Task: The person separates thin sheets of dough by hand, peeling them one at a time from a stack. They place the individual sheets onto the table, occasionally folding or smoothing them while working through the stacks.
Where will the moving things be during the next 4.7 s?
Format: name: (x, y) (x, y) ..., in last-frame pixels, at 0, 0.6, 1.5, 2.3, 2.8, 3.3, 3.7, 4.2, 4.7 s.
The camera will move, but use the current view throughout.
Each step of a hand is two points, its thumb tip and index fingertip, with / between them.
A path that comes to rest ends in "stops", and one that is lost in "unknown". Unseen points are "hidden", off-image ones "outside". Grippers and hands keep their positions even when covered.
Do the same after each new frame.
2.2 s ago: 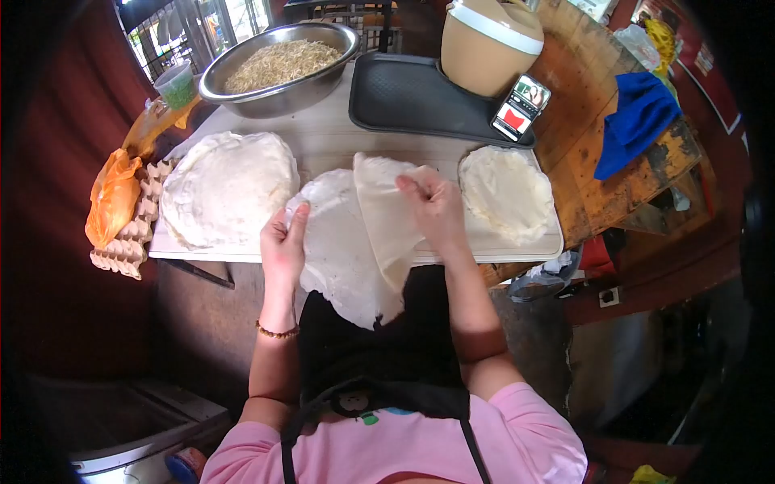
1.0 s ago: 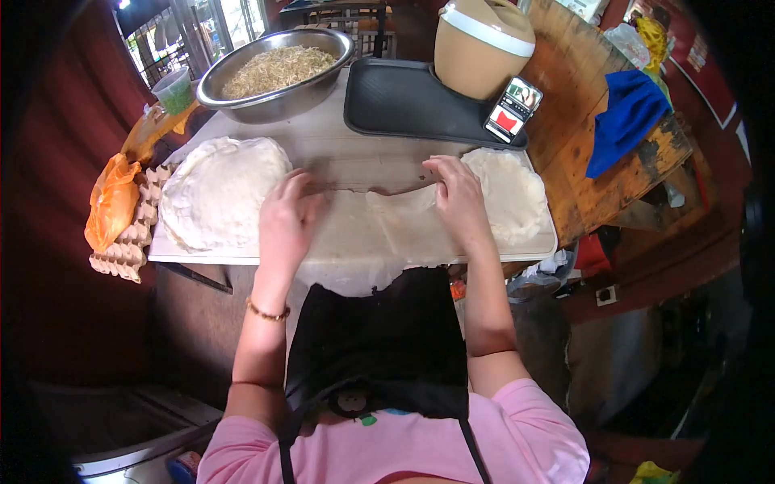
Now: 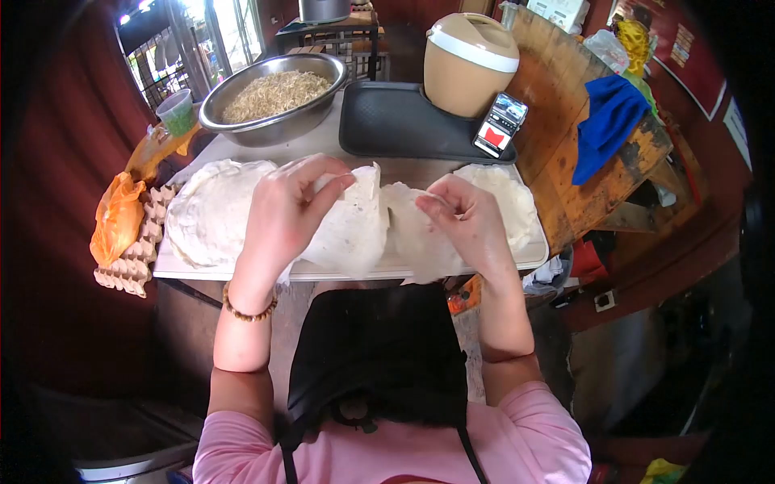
thin torn dough sheet: (419, 235) (391, 266) (401, 274) (436, 222) (459, 192) (490, 209) (481, 162) (486, 199) (472, 155)
white speckled dough sheet: (348, 225) (345, 259) (339, 270) (303, 236) (310, 230) (311, 237) (358, 224) (335, 238) (345, 236)
left hand: (344, 185)/(340, 183) (365, 207)/(353, 199) (356, 235)/(352, 228) (281, 194)/(282, 193) (287, 189)/(285, 197) (291, 199)/(295, 204) (334, 185)/(340, 184) (321, 196)/(326, 198) (324, 190)/(331, 191)
right hand: (416, 200)/(423, 201) (377, 217)/(380, 217) (381, 234)/(389, 233) (454, 186)/(457, 192) (458, 134)/(471, 136) (514, 199)/(523, 188) (493, 113)/(490, 100) (519, 198)/(526, 185) (491, 130)/(485, 120)

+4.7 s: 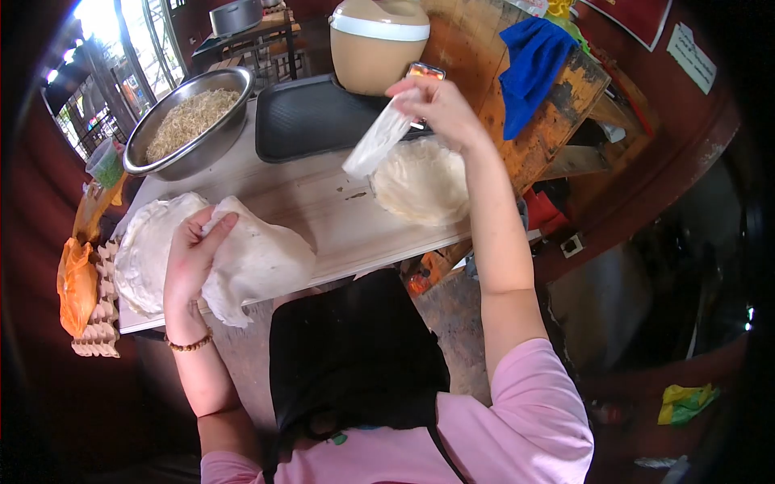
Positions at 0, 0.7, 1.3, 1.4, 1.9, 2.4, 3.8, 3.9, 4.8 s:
thin torn dough sheet: (381, 136) (419, 180) (418, 178) (418, 178) hidden hidden hidden hidden hidden
white speckled dough sheet: (257, 258) (251, 260) (341, 270) (351, 274) (390, 174) (421, 182) (394, 192) stops
cream batch of dough sheets: (154, 246) (154, 246) (154, 246) (154, 246) (154, 246) (154, 246) (132, 294) (169, 290) (242, 278)
left hand: (233, 213)/(240, 212) (226, 219)/(234, 216) (347, 242)/(354, 230) (348, 236)/(357, 224) (287, 232)/(288, 213) (199, 274)/(199, 256) (208, 294)/(204, 291) (254, 299)/(258, 297) (293, 317)/(302, 313)
right hand: (398, 104)/(390, 95) (460, 181)/(457, 167) (391, 258)/(365, 194) (389, 277)/(352, 220) (402, 143)/(394, 119) (455, 162)/(461, 148) (292, 286)/(290, 278) (293, 286)/(288, 279) (303, 312)/(295, 299)

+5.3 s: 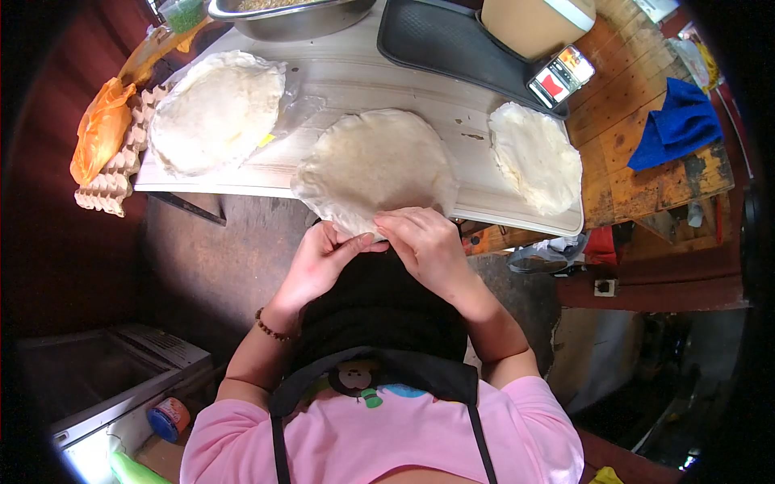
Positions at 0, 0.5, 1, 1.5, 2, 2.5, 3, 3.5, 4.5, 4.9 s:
white batch of dough sheets: hidden hidden hidden hidden (369, 220) (381, 216) (374, 203) (379, 210) (367, 167) (374, 182)
cream batch of dough sheets: (375, 169) (378, 174) (378, 164) (385, 163) (385, 162) (389, 148) (390, 143) (403, 148) (463, 137) (470, 173)
left hand: (370, 234)/(381, 231) (347, 227)/(355, 224) (368, 233)/(378, 229) (372, 228)/(385, 217) (376, 216)/(389, 208) (374, 202)/(379, 192) (368, 203)/(369, 185) (356, 181)/(352, 163) (339, 128)/(340, 122) (387, 150)/(391, 138)
right hand: (388, 230)/(384, 219) (379, 244)/(374, 220) (428, 208)/(413, 191) (391, 220)/(393, 211) (395, 201)/(402, 197) (403, 177)/(406, 172) (420, 151)/(424, 143) (411, 153)/(414, 147) (476, 133)/(481, 132) (450, 127)/(456, 128)

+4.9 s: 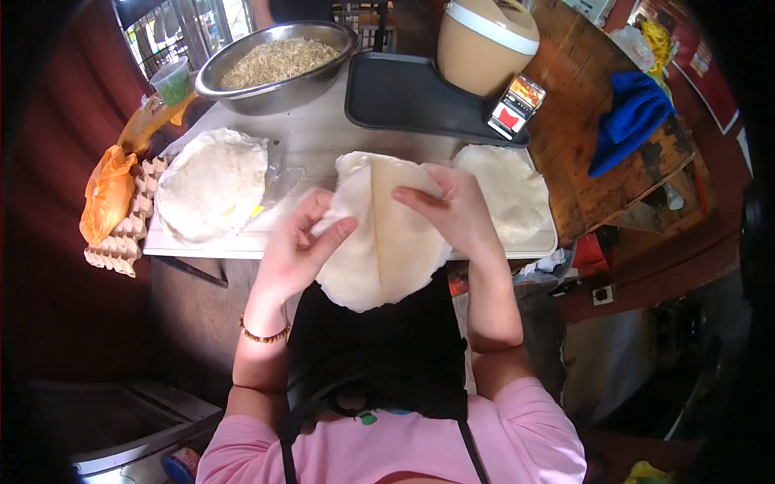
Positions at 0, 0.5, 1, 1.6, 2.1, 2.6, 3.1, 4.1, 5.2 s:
white batch of dough sheets: (348, 240) (292, 204) (213, 169) (219, 184) stops
cream batch of dough sheets: (409, 224) (408, 185) (415, 185) (395, 215) (393, 219) (390, 219) (374, 220) stops
left hand: (350, 214)/(353, 204) (243, 172)/(247, 170) (156, 158)/(158, 152) (379, 274)/(390, 276) (380, 274)/(388, 269) (376, 278)/(380, 280) (370, 276)/(376, 276) (371, 275)/(379, 277) (364, 261)/(365, 255)
right hand: (400, 186)/(407, 185) (460, 164)/(453, 168) (469, 179)/(463, 188) (438, 251)/(444, 235) (393, 271)/(393, 259) (390, 270)/(391, 266) (411, 264)/(412, 255) (388, 273)/(388, 265) (377, 252)/(380, 246)

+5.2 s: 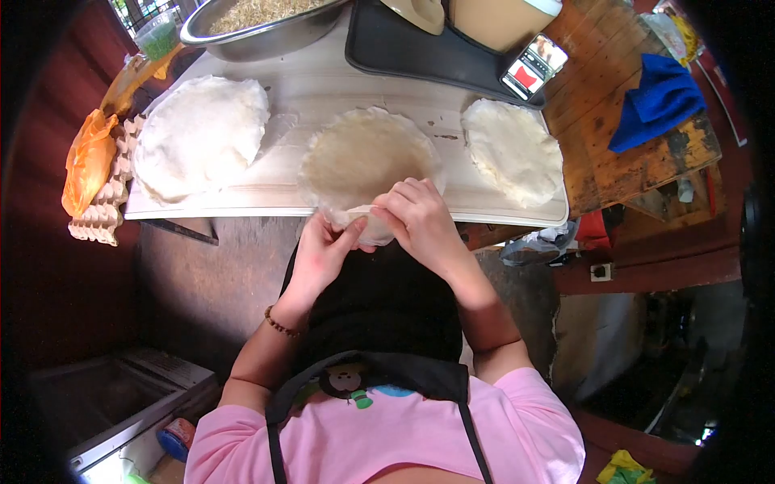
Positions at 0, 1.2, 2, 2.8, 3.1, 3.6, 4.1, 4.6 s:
cream batch of dough sheets: (371, 169) (385, 166) (372, 180) (370, 189) (368, 192) (363, 194) (357, 200) (356, 206)
left hand: (362, 219)/(364, 212) (344, 172)/(333, 152) (332, 172)/(335, 146) (330, 167)/(336, 147) (330, 169)/(332, 146) (325, 177)/(327, 152) (325, 166)/(324, 143) (324, 173)/(327, 150)
right hand: (378, 210)/(382, 202) (370, 167)/(378, 165) (354, 162)/(361, 160) (352, 150)/(357, 140) (348, 155)/(348, 147) (353, 143)/(362, 138) (345, 163)/(350, 159) (345, 158)/(345, 149)

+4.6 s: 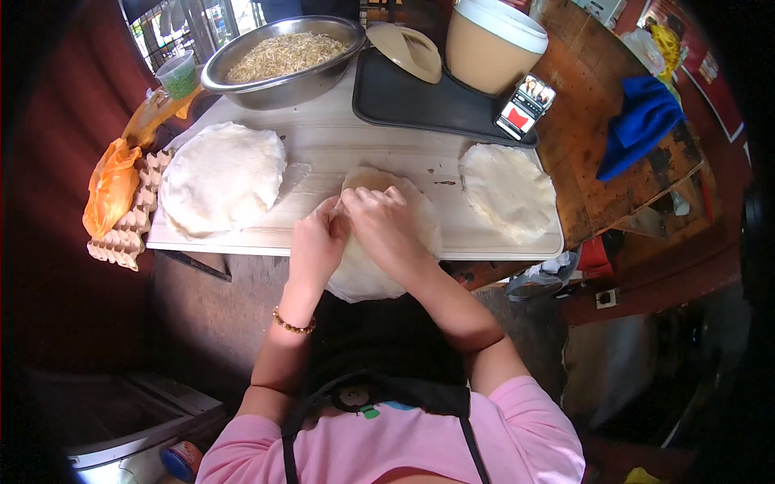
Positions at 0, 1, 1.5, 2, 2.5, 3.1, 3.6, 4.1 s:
cream batch of dough sheets: (363, 248) (359, 251) (358, 249) (358, 252) (363, 255) (347, 242) (335, 238) (341, 235)
translucent dough sheet: hidden hidden (387, 249) (390, 249) (391, 246) (389, 234) (401, 226) (416, 226)
left hand: (335, 219)/(338, 198) (335, 213)/(336, 197) (335, 210)/(335, 202) (336, 218)/(334, 207) (342, 223)/(345, 210) (324, 190)/(327, 216) (302, 191)/(299, 217) (297, 188)/(293, 215)
right hand: (353, 206)/(354, 198) (355, 203)/(350, 195) (356, 193)/(364, 186) (359, 192)/(363, 188) (360, 194)/(364, 189) (365, 182)/(376, 197) (400, 172)/(410, 186) (438, 172)/(443, 179)

